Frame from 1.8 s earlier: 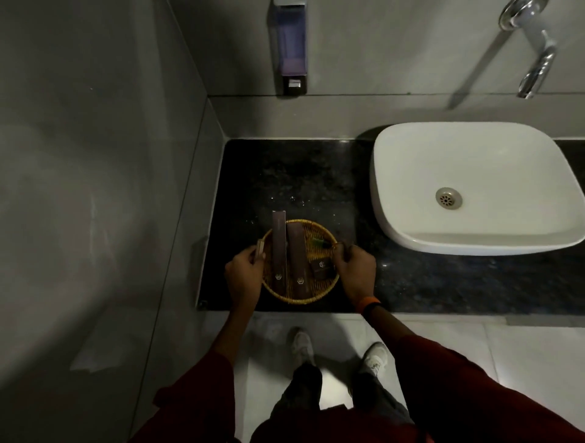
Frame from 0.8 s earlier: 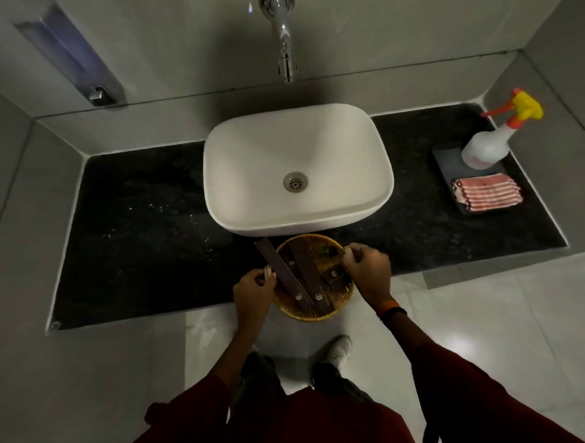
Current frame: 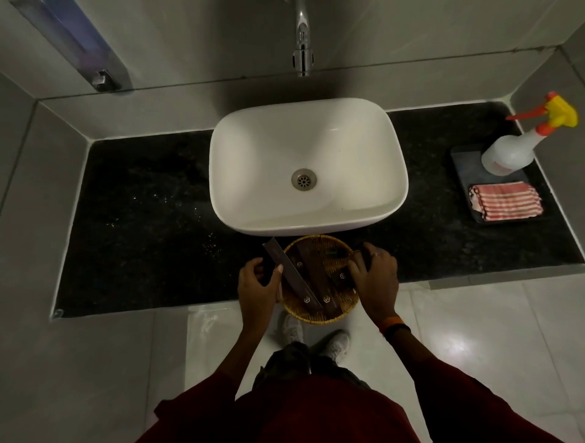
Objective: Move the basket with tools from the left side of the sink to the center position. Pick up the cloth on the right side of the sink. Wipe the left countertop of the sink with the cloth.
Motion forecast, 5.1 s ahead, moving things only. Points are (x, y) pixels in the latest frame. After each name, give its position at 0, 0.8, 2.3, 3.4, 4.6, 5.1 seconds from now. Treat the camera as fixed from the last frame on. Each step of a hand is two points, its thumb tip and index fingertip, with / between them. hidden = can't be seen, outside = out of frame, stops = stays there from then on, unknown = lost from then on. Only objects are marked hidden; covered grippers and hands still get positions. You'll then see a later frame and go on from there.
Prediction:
red and white striped cloth: (505, 201) (505, 201) (484, 170) (191, 263) (200, 211) (148, 194)
left hand: (280, 268)/(264, 260) (401, 229)/(402, 196) (469, 167)/(465, 153) (170, 263)/(178, 251) (168, 273)/(155, 249) (170, 273)/(153, 248)
right hand: (353, 258)/(365, 247) (393, 224)/(416, 207) (498, 169)/(502, 147) (205, 255)/(203, 242) (181, 220)/(195, 198) (140, 210)/(135, 189)

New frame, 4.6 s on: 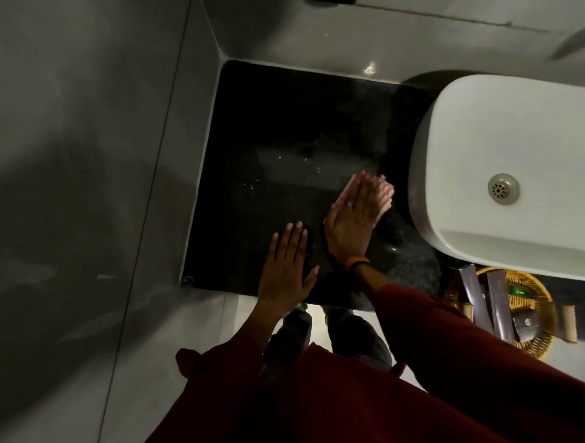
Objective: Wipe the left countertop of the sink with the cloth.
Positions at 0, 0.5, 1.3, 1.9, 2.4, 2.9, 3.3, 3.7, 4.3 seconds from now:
red and white striped cloth: (367, 198) (302, 158) (316, 185) (314, 173) (251, 183) (231, 253) (249, 279) (291, 259) (307, 249)
left hand: (316, 264)/(300, 230) (316, 264)/(299, 229) (312, 241)/(294, 210) (335, 188)/(322, 152) (267, 184)/(240, 164) (242, 241)/(210, 238) (257, 266)/(223, 268) (313, 252)/(284, 232) (284, 256)/(268, 230)
right hand: (340, 204)/(363, 180) (292, 179)/(288, 148) (331, 178)/(335, 153) (348, 203)/(355, 178) (347, 204)/(355, 178) (345, 205)/(355, 179) (344, 206)/(355, 179) (344, 206)/(355, 179) (293, 266)/(291, 235)

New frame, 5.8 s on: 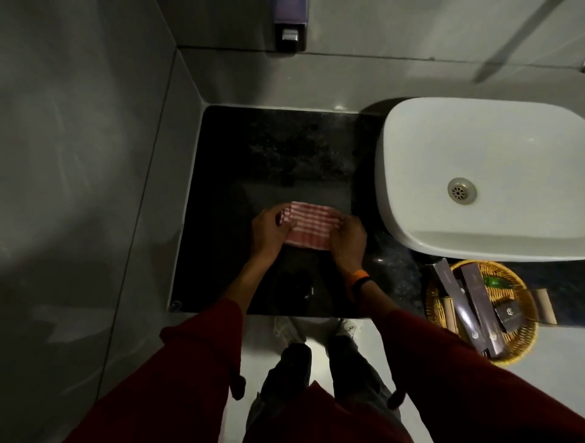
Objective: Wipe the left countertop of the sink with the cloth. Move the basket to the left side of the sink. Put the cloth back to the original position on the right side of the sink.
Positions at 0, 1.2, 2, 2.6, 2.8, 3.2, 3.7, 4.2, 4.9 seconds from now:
round wicker basket with toiletries: (483, 312) (483, 312) (447, 315) (297, 266) (293, 260) (296, 258) (292, 261) stops
red and white striped cloth: (311, 226) (298, 178) (298, 178) (298, 178) (298, 178) (298, 178) (300, 177) (300, 181) (535, 189)
left hand: (292, 223)/(286, 208) (417, 287)/(404, 261) (424, 316)/(427, 320) (254, 260)/(255, 260) (252, 253)/(254, 251) (254, 246)/(245, 232) (274, 171)/(272, 154) (282, 179)/(284, 164) (558, 188)/(558, 166)
right hand: (340, 235)/(332, 217) (437, 285)/(433, 265) (524, 309)/(513, 325) (349, 255)/(343, 260) (343, 245)/(336, 252) (344, 247)/(342, 249) (324, 185)/(328, 177) (327, 185)/(325, 170) outside

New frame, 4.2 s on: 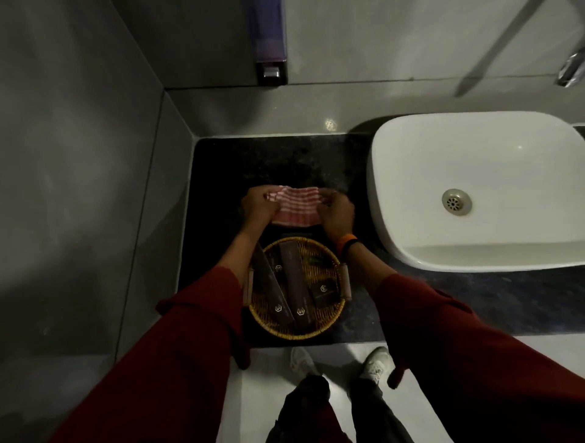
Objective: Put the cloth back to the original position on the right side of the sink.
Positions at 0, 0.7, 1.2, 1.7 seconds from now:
red and white striped cloth: (296, 206) (531, 197) outside outside
left hand: (277, 206)/(278, 191) (553, 198)/(551, 175) outside outside
right hand: (323, 209)/(319, 194) outside outside outside

